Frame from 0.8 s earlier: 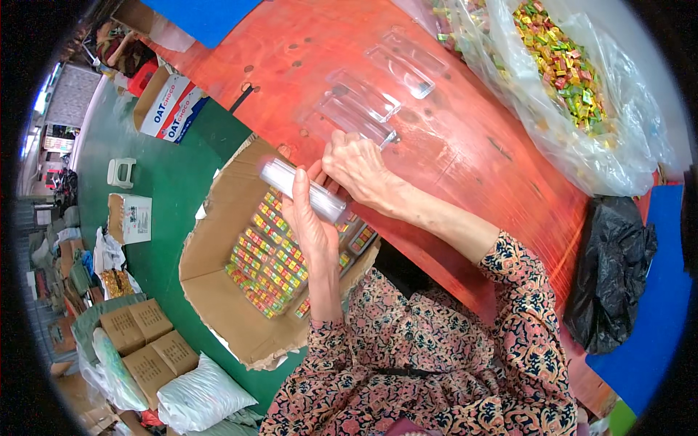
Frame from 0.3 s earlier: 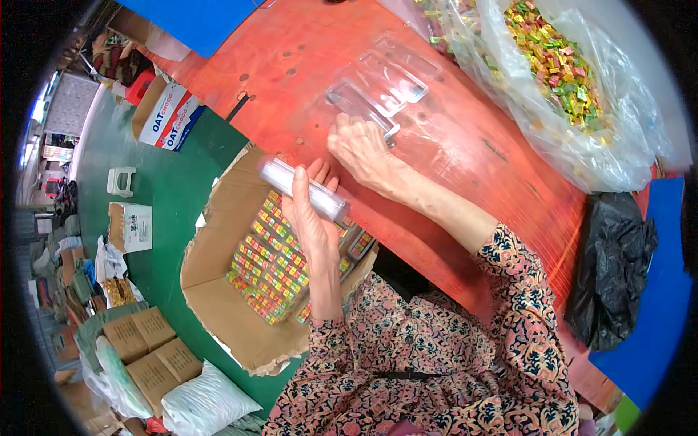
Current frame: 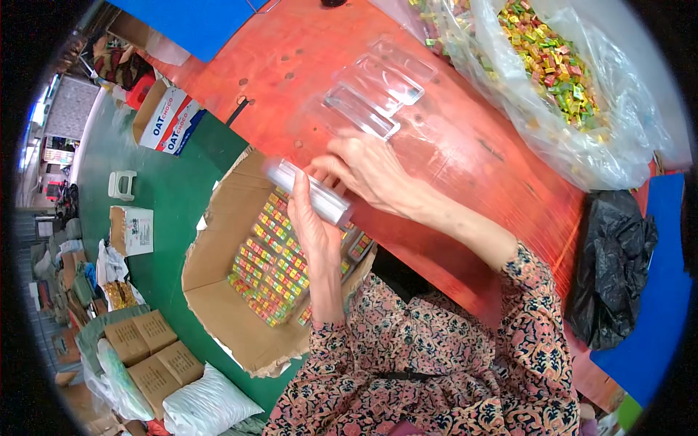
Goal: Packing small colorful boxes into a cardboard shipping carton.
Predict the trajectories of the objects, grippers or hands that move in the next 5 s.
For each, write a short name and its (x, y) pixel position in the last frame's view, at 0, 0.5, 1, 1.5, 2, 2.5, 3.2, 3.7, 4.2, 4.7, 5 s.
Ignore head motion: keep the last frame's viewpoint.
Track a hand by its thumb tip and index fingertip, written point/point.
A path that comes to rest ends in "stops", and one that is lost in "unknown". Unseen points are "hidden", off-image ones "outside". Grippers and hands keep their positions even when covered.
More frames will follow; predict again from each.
stack of clear plastic trays: (309, 192) (389, 197) (412, 197) (396, 202) (409, 204) (391, 210) (392, 218) (367, 225) (376, 225) (366, 231) (339, 236)
clear plastic tray: hidden hidden hidden hidden hidden (425, 168) (436, 156) stops
left hand: (299, 173)/(308, 167) (379, 176)/(391, 172) (394, 176)/(419, 178) (381, 182)/(395, 179) (399, 186)/(404, 183) (377, 189)/(389, 187) (385, 203)/(393, 192) (355, 210)/(364, 197) (366, 209)/(375, 197) (354, 214)/(362, 202) (325, 224)/(334, 209)
right hand: (325, 165)/(337, 161) (407, 195)/(412, 197) (461, 155)/(466, 155) (439, 179)/(444, 183) (418, 221)/(421, 210) (431, 186)/(437, 189) (404, 227)/(402, 232) (422, 191)/(426, 190) (408, 220)/(416, 210) (397, 225)/(397, 220) (393, 217)/(401, 217)

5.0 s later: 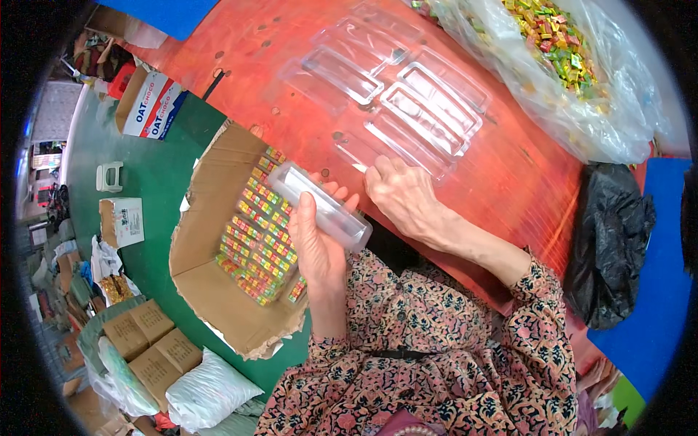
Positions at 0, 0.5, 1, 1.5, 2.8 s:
stack of clear plastic trays: (320, 206) (376, 202) (442, 209) (464, 209) (475, 213)
clear plastic tray: (371, 163) (388, 157) stops
left hand: (303, 193)/(314, 178) (378, 202)/(375, 174) (442, 192)/(442, 176) (458, 194)/(469, 184) (474, 192)/(478, 185)
right hand: (378, 184)/(386, 184) (394, 246)/(397, 228) (525, 157)/(527, 154) (477, 231)/(483, 206) (521, 159)/(520, 153)

